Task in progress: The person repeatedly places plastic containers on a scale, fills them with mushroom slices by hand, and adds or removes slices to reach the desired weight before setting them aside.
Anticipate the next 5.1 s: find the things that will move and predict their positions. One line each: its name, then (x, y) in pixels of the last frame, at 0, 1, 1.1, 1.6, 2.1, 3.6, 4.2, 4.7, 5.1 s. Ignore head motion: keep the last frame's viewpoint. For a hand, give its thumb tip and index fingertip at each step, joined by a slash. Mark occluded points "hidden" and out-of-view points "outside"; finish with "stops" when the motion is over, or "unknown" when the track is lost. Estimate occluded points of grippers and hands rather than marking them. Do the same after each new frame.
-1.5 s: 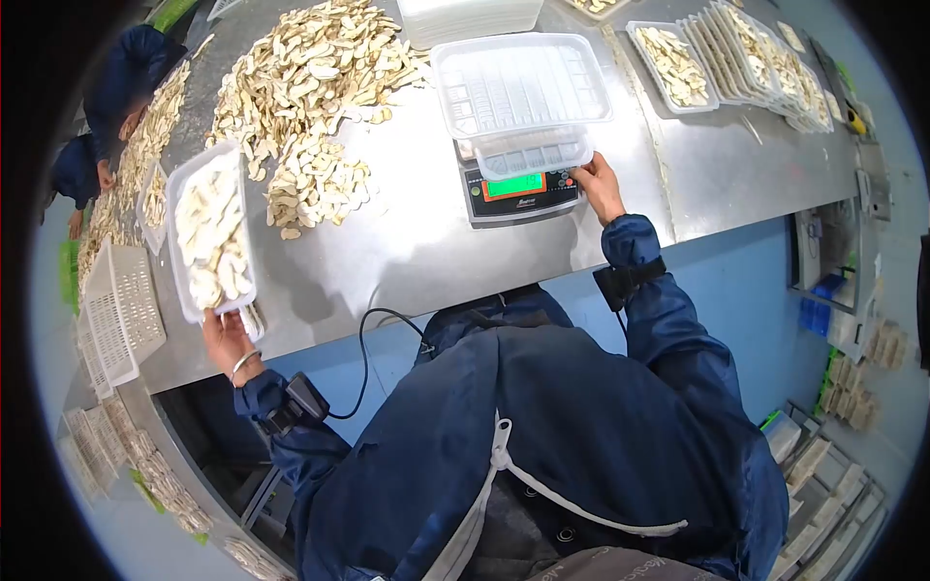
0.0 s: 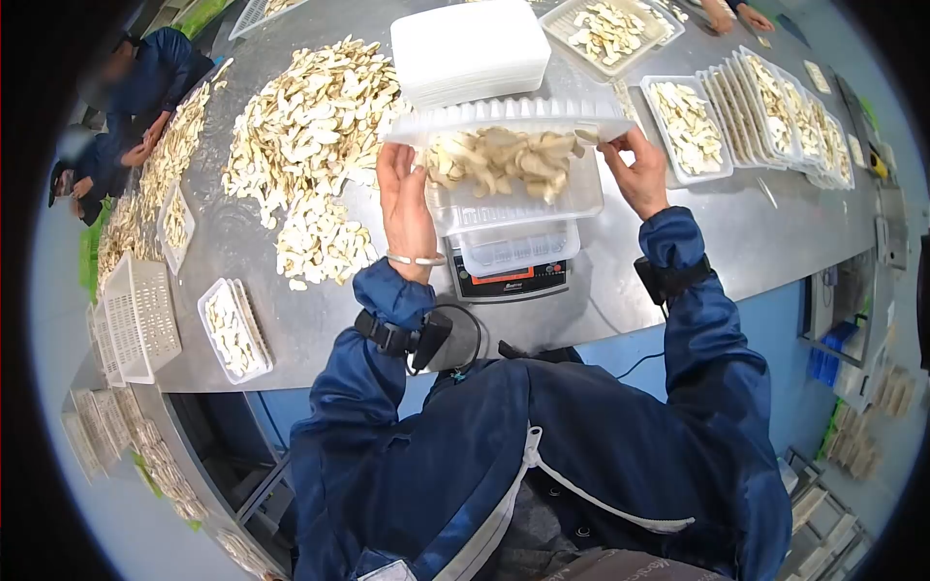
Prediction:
clear plastic tray: (506, 125) (505, 23) stops
clear plastic tray: (514, 211) (514, 211) (514, 211) (522, 193) (558, 155) (508, 187) stops
clear plastic tray: (514, 182) (488, 161) (483, 170) (439, 180) (469, 196) (487, 199) stops
handful of mushroom slices: hidden hidden hidden hidden hidden (333, 190) (321, 212) (297, 233) (412, 167)
left hand: (416, 166)/(395, 138) (412, 203)/(410, 191) (400, 207)/(399, 192) (365, 227)/(366, 213) (415, 225)/(413, 219) (303, 217)/(258, 190) (302, 235)/(287, 191) (276, 261)/(262, 215) (387, 209)/(365, 128)
right hand: (603, 142)/(613, 141) (642, 135)/(636, 124) (636, 164)/(631, 154) (577, 195)/(582, 184) (626, 120)/(624, 109) (383, 137)/(410, 119) (309, 200)/(313, 183) (286, 225)/(282, 211) (411, 152)/(405, 125)

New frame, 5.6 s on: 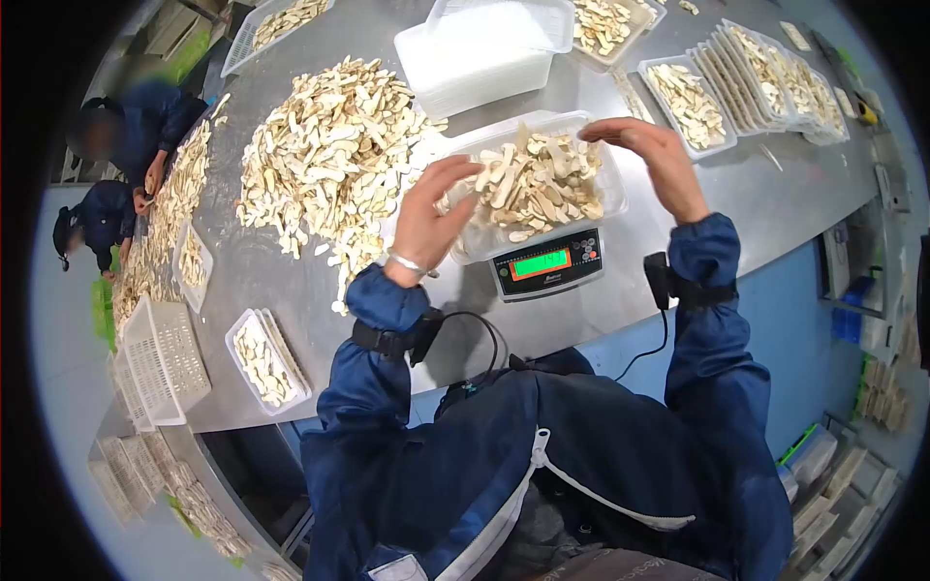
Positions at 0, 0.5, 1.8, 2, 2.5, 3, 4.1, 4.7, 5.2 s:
small handful of mushroom slices: hidden (355, 252) (417, 179) (484, 153) hidden hidden hidden hidden hidden
left hand: (475, 200)/(474, 166) (383, 266)/(325, 248) (408, 161)/(419, 132) (477, 124)/(491, 100) (308, 225)/(307, 216) (472, 216)/(473, 209) (294, 263)/(308, 255) (459, 239)/(433, 191) (505, 202)/(499, 176)
right hand: (626, 132)/(593, 133) (671, 216)/(653, 205) (656, 234)/(643, 219) (671, 245)/(657, 231) (551, 215)/(554, 183) (570, 185)/(567, 169) (660, 204)/(654, 196) (583, 197)/(576, 155) (584, 204)/(571, 170)

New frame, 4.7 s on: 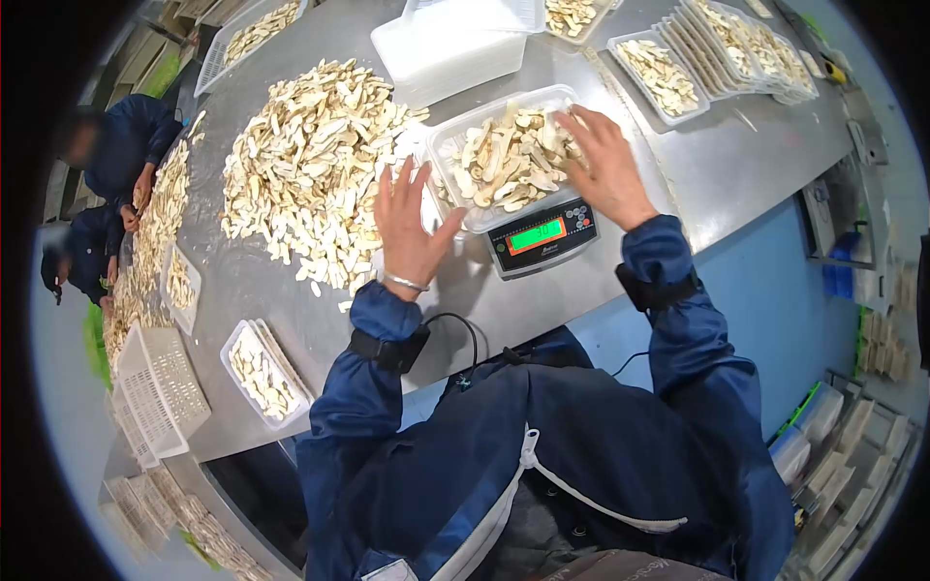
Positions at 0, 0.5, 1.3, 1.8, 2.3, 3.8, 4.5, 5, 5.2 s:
clear plastic tray: (474, 13) (474, 13) (474, 13) (474, 13) (474, 13) (474, 13) (462, 46) (513, 141) (507, 143)
clear plastic tray: (511, 154) (511, 154) (511, 154) (516, 158) (505, 170) (669, 62) stops
clear plastic tray: (497, 166) (497, 166) (497, 166) (497, 166) (502, 176) (666, 65) hidden hidden hidden
handful of mushroom slices: (511, 157) (511, 157) (511, 157) (511, 157) (506, 167) (672, 57) hidden hidden hidden
left hand: (457, 211)/(427, 165) (498, 173)/(489, 149) (496, 168)/(483, 134) (505, 185)/(468, 136) (431, 197)/(415, 178) (516, 144)/(508, 132) (410, 231)/(393, 215) (547, 244)/(534, 206) (547, 246)/(534, 211)
right hand: (574, 159)/(564, 118) (575, 167)/(559, 135) (604, 140)/(599, 129) (596, 142)/(591, 136) (586, 153)/(579, 155) (708, 118)/(711, 111) (536, 18)/(533, 18) (483, 37)/(470, 30) (470, 50)/(469, 49)

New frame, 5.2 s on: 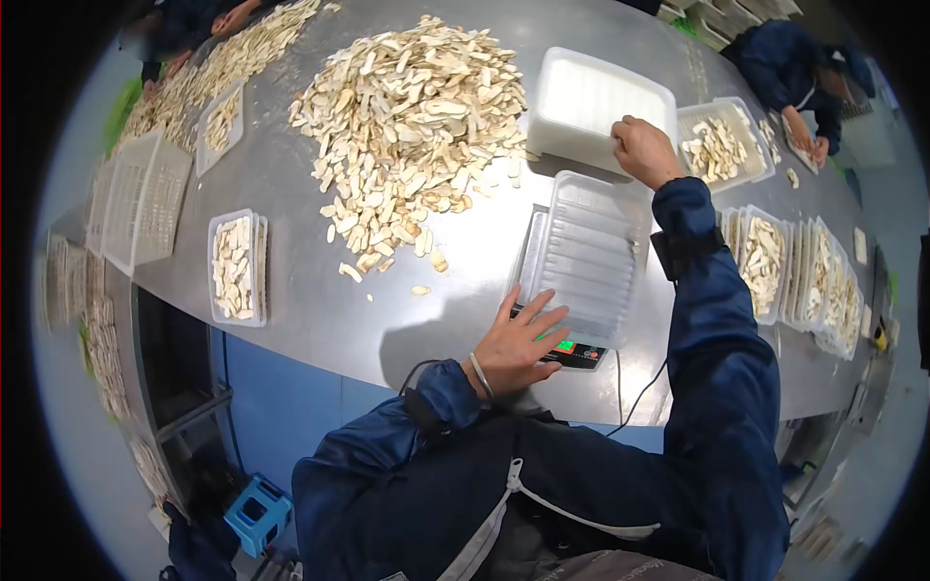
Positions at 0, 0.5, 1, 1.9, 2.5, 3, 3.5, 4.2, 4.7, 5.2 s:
clear plastic tray: (589, 259) (589, 260) (588, 279) (588, 279) (588, 279) (588, 279) (588, 279) (588, 279) (588, 279) (592, 270)
clear plastic tray: (606, 99) (600, 99) (621, 230) (601, 266) (601, 266) (601, 266) (601, 266) (601, 266) (585, 255) (545, 245)
clear plastic tray: (234, 267) (234, 267) (234, 267) (235, 259) (219, 246) (506, 216) (615, 200) (663, 154) (656, 115) (656, 115)
left hand: (553, 367)/(565, 333) (550, 369)/(566, 336) (519, 363)/(528, 337) (237, 310)/(243, 318) (209, 312)/(214, 308) (405, 259)/(407, 250) (538, 229)/(536, 208) (543, 297)/(566, 263) (511, 274)/(510, 258) (462, 273)/(461, 253)
right hand: (623, 143)/(622, 140) (652, 102)/(653, 97) (648, 311)/(647, 304) (634, 350)/(645, 330) (603, 340)/(621, 314) (662, 345)/(679, 326) (703, 278)/(705, 271) (727, 242)/(732, 242) (735, 227)/(734, 215) (633, 299)/(643, 282)

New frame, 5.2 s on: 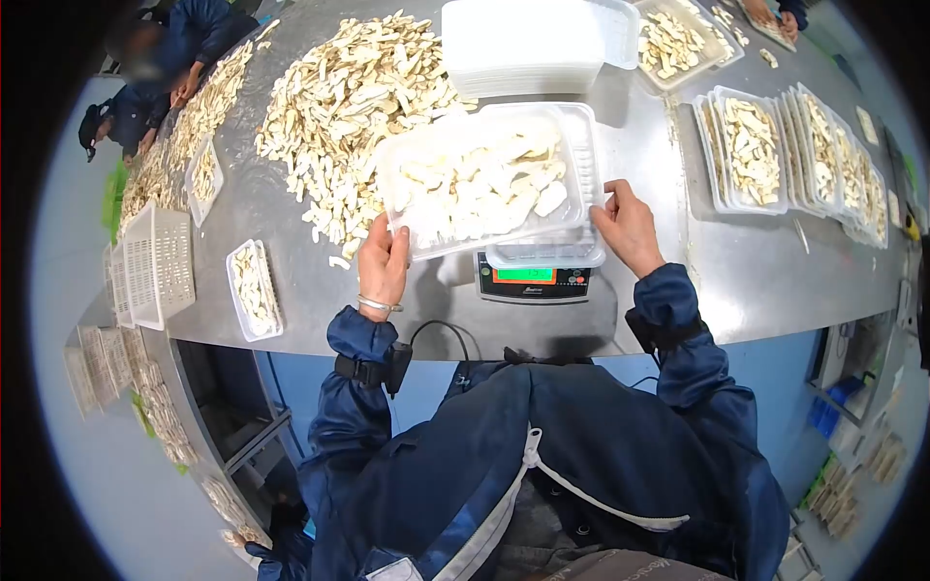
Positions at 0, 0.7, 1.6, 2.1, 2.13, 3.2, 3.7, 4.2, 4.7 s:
clear plastic tray: (480, 180) (501, 184) (523, 195) stops
handful of mushroom slices: hidden hidden (327, 141) (334, 154) (334, 156) (366, 145) (541, 184) stops
left hand: (404, 229)/(403, 212) (445, 224)/(442, 209) (262, 119)/(256, 124) (305, 142)/(302, 126) (308, 147)/(305, 130) (337, 164)/(323, 131) (509, 182)/(515, 144) (373, 144)/(385, 113) (291, 198)/(279, 185)
right hand: (599, 210)/(607, 191) (602, 136)/(598, 122) (385, 179)/(413, 135) (361, 171)/(385, 129) (357, 174)/(379, 132) (388, 198)/(370, 136) (598, 224)/(589, 171) (672, 277)/(670, 235) (656, 282)/(662, 262)

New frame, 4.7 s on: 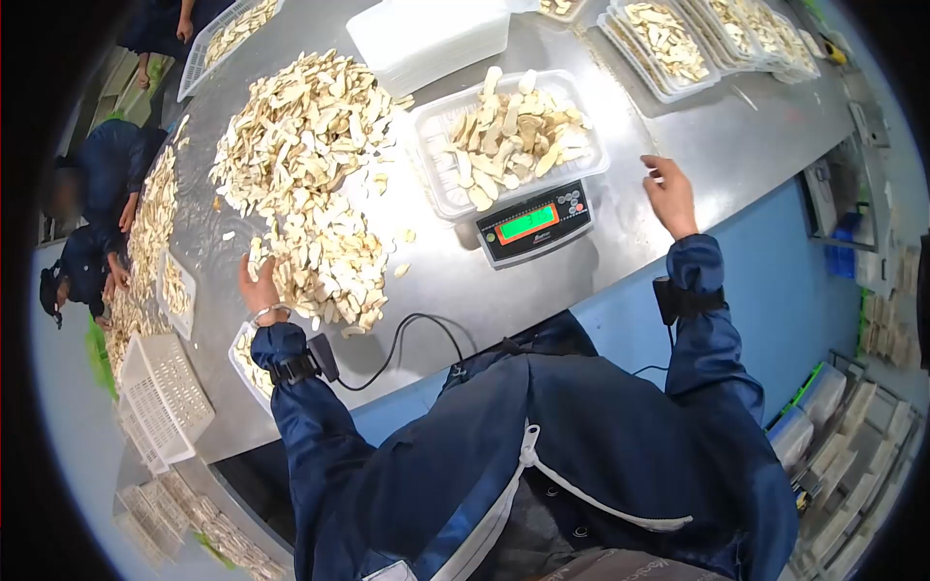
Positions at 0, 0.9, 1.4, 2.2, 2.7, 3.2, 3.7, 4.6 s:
left hand: (270, 258)/(252, 252) (481, 119)/(477, 114) (442, 172)/(492, 188) (441, 104)/(429, 71) (473, 75)/(477, 65) (434, 138)/(448, 135) (429, 136)/(499, 136) (390, 201)/(391, 191)
right hand: (646, 178)/(642, 159) (602, 154)/(607, 143) (575, 155)/(566, 135) (545, 143)/(519, 111) (560, 126)/(536, 106) (579, 104)/(546, 88) (519, 126)/(478, 112) (646, 148)/(639, 143)

